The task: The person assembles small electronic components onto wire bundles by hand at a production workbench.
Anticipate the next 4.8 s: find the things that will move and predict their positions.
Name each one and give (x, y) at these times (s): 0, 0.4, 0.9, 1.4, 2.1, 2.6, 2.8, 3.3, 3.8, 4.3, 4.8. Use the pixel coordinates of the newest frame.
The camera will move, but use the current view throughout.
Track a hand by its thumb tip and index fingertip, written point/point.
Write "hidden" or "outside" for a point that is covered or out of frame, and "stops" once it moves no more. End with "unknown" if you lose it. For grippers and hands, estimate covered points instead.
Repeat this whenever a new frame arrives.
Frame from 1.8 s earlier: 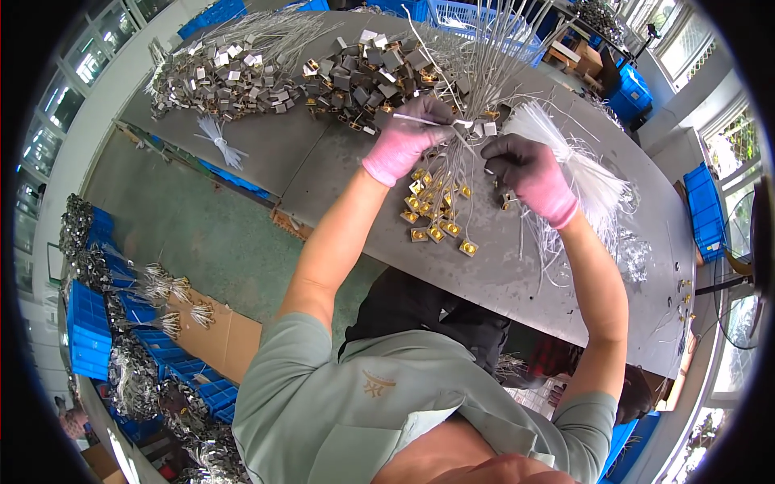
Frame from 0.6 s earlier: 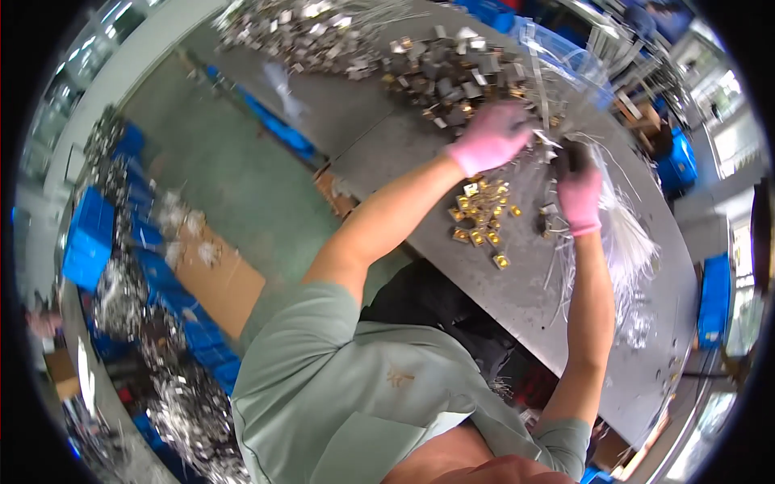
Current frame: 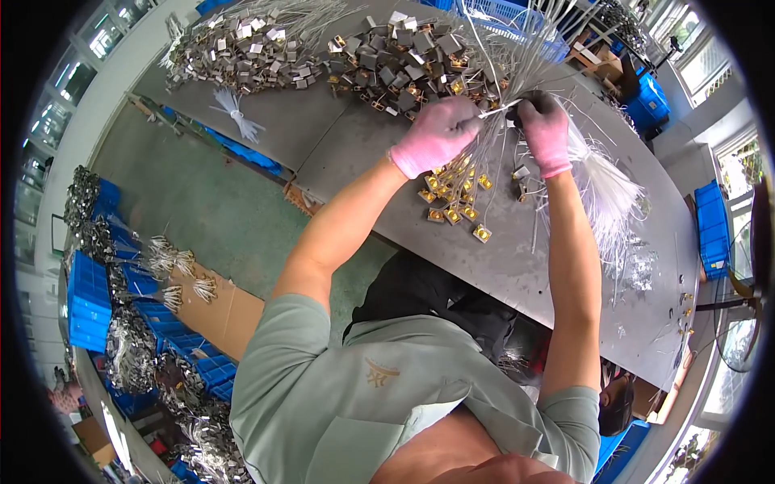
bundle of wired brass components: (475, 163) (439, 166) (253, 311) (300, 381) hidden hidden hidden hidden hidden hidden hidden
brass component with wire lead: hidden hidden hidden hidden (520, 172) (511, 174) (472, 176) (346, 264) (365, 285) (364, 273) (377, 273)
left hand: (483, 129)/(478, 125) (457, 57)/(459, 67) (204, 277)/(206, 263) (290, 381)/(288, 388) (376, 190)/(372, 180) (518, 175)/(517, 167) (486, 181)/(480, 176) (356, 272)/(350, 268) (368, 284)/(369, 282) (369, 267)/(368, 269) (380, 268)/(391, 249)
right hand: (523, 103)/(520, 103) (484, 144)/(476, 121) (449, 225)/(440, 212) (467, 248)/(459, 242) (552, 264)/(563, 263) (556, 275)/(557, 277) (570, 268)/(566, 266) (516, 231)/(510, 230) (567, 195)/(558, 185) (604, 199)/(596, 191) (625, 204)/(618, 196)

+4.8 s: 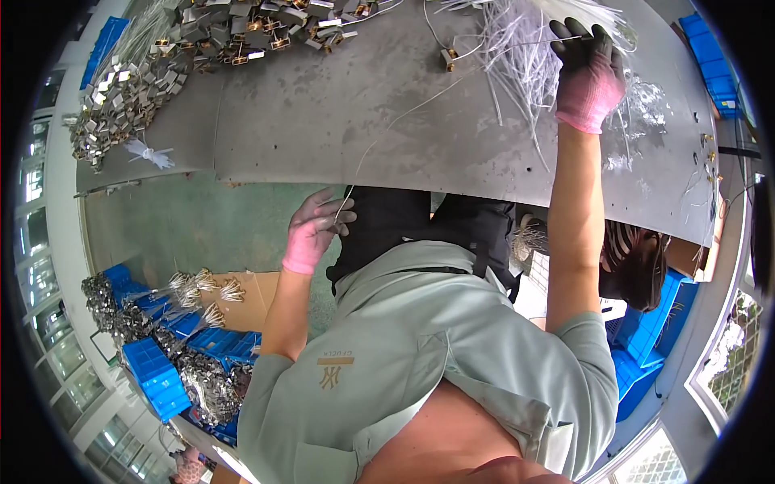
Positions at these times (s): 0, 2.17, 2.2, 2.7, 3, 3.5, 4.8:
large bundle of white sleeves: (542, 22) (542, 22) (542, 22) (542, 22) (542, 22) (537, 6) (548, 18)
brass component with wire lead: (332, 223) (373, 136) (373, 136) (384, 125) (348, 117) (343, 136) (481, 101)
left hand: (328, 220)/(333, 191) (380, 145)/(382, 115) (379, 146)/(383, 116) (397, 135)/(389, 107) (355, 123)/(350, 99) (344, 145)/(337, 119) (324, 190)/(329, 197)
right hand: (606, 36)/(591, 27) (445, 109)/(436, 109) (443, 111)/(434, 111) (411, 112)/(411, 118) (437, 73)/(431, 62) (548, 10)/(554, 0) (454, 129)/(444, 125)

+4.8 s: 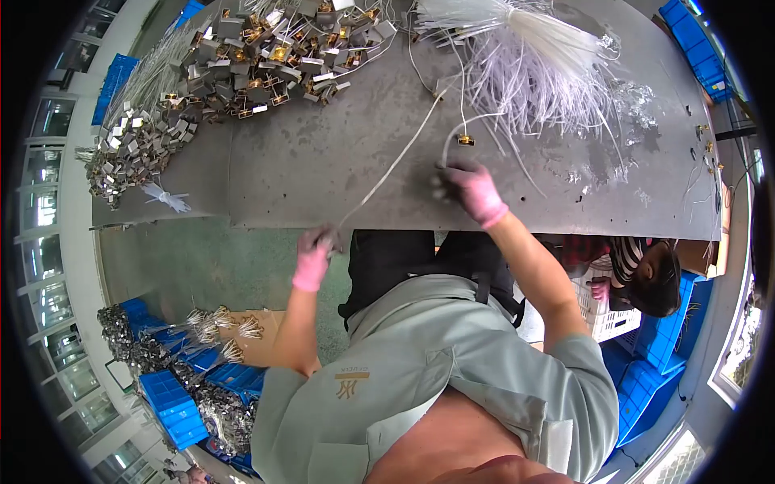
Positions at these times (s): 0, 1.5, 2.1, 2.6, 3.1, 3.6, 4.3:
brass component with wire lead: (438, 96) (438, 96) (431, 90) (427, 87) (347, 162) (341, 294) (337, 280)
brass component with wire lead: (327, 240) (377, 216) (420, 148) (435, 123) stops
left hand: (330, 235)/(336, 241) (359, 190)/(372, 193) (404, 122)/(423, 124) (440, 93)/(435, 79) (346, 161)/(350, 149) (340, 294)/(341, 289) (340, 286)/(339, 282)
right hand: (446, 168)/(437, 166) (381, 179)/(392, 184) (417, 115)/(417, 122) (528, 173)/(539, 167) (489, 173)/(490, 167) (407, 110)/(401, 106) (465, 70)/(454, 71)

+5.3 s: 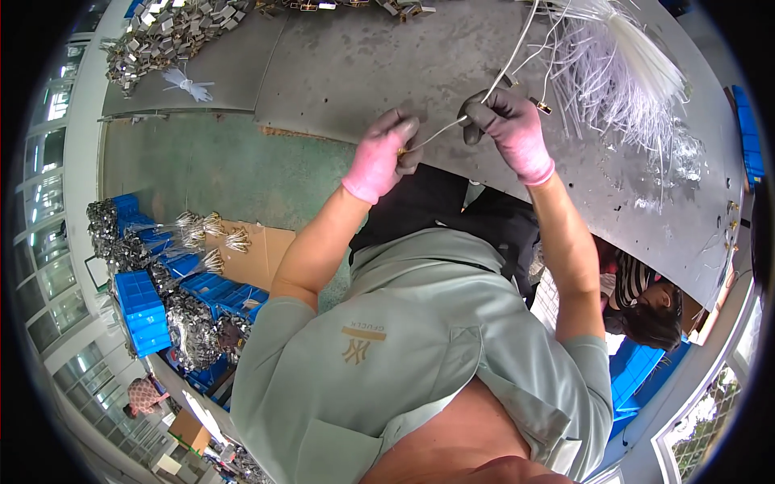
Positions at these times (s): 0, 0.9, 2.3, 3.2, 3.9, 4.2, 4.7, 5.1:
brass component with wire lead: (402, 151) (492, 82) stops
brass component with wire lead: hidden hidden hidden hidden (333, 215) (323, 250) (316, 240) (328, 232)
handful of white sleeves: hidden hidden (478, 59) (438, 15) (452, 30) (506, 24) (555, 39) (587, 37)
left hand: (413, 124)/(424, 121) (412, 52)/(396, 29) (382, 104)/(380, 85) (381, 101)/(379, 86) (338, 204)/(333, 219) (328, 240)/(326, 251) (322, 228)/(319, 240) (333, 223)/(329, 234)
right hand: (469, 110)/(466, 114) (575, 130)/(578, 128) (448, 99)/(438, 99) (404, 46)/(393, 46) (419, 54)/(410, 57) (461, 35)/(451, 36) (507, 31)/(497, 32) (547, 24)/(536, 26)

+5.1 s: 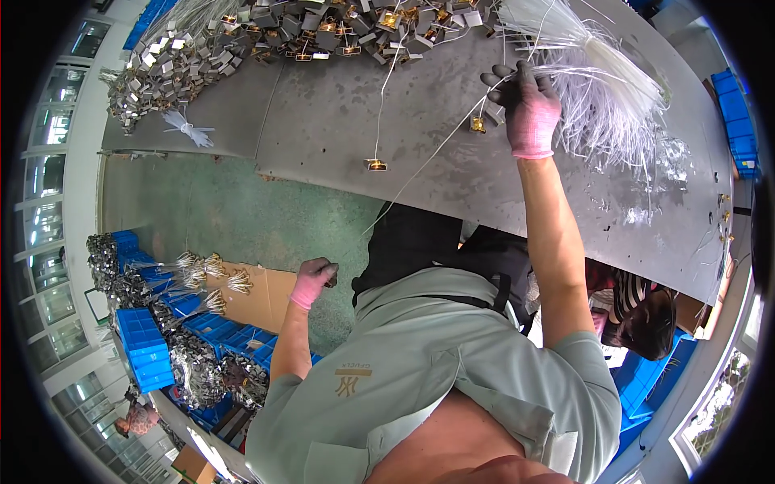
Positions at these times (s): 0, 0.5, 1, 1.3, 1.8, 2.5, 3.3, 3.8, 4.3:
brass component with wire lead: (377, 165) (377, 165) (377, 165) (382, 132) (347, 252) (328, 266) (367, 247) (397, 205) (437, 152)
brass component with wire lead: (331, 276) (351, 261) (431, 171) (461, 135) stops
handful of white sleeves: (563, 70) (504, 70) (494, 88) (503, 67) (430, 76) (504, 62) (496, 93) (492, 95) (524, 79)
left hand: (335, 267)/(331, 278) (356, 252)/(351, 266) (422, 130)/(430, 128) (393, 129)/(374, 115) (349, 244)/(349, 260) (333, 259)/(330, 271) (387, 203)/(393, 215) (389, 160)/(407, 155) (435, 106)/(455, 101)
right hand: (525, 64)/(515, 65) (485, 95)/(471, 97) (452, 131)/(449, 133) (490, 105)/(488, 97) (410, 107)/(399, 105) (468, 69)/(459, 65) (442, 142)/(441, 148) (440, 132)/(442, 143) (460, 119)/(460, 129)

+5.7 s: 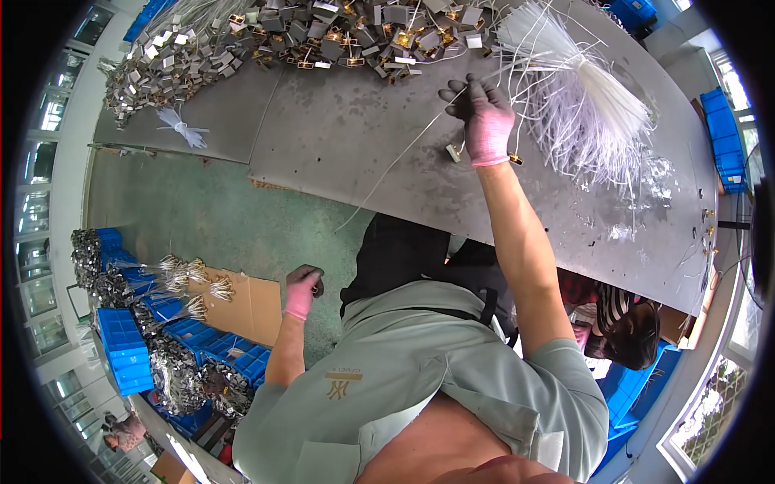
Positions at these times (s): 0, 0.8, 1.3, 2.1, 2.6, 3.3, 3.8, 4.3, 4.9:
brass component with wire lead: (316, 287) (346, 261) (446, 138) stops
brass component with wire lead: hidden hidden hidden (401, 60) (334, 165) (318, 279) (308, 271) (337, 253) (375, 216)
handful of white sleeves: (515, 67) (495, 77) (518, 92) (509, 134) (502, 161) (508, 77) (551, 89) (560, 82) (511, 98)
left hand: (319, 273)/(321, 276) (347, 238)/(358, 240) (425, 138)/(415, 118) (414, 65)/(399, 51) (346, 165)/(346, 164) (310, 269)/(313, 291) (307, 260)/(307, 285) (329, 238)/(327, 268) (360, 180)/(382, 192)
right hand: (473, 82)/(464, 77) (449, 119)/(444, 121) (480, 109)/(486, 107) (547, 174)/(548, 178) (492, 184)/(481, 180) (480, 89)/(470, 85) (522, 87)/(515, 85) (532, 86)/(517, 86) (462, 127)/(454, 134)

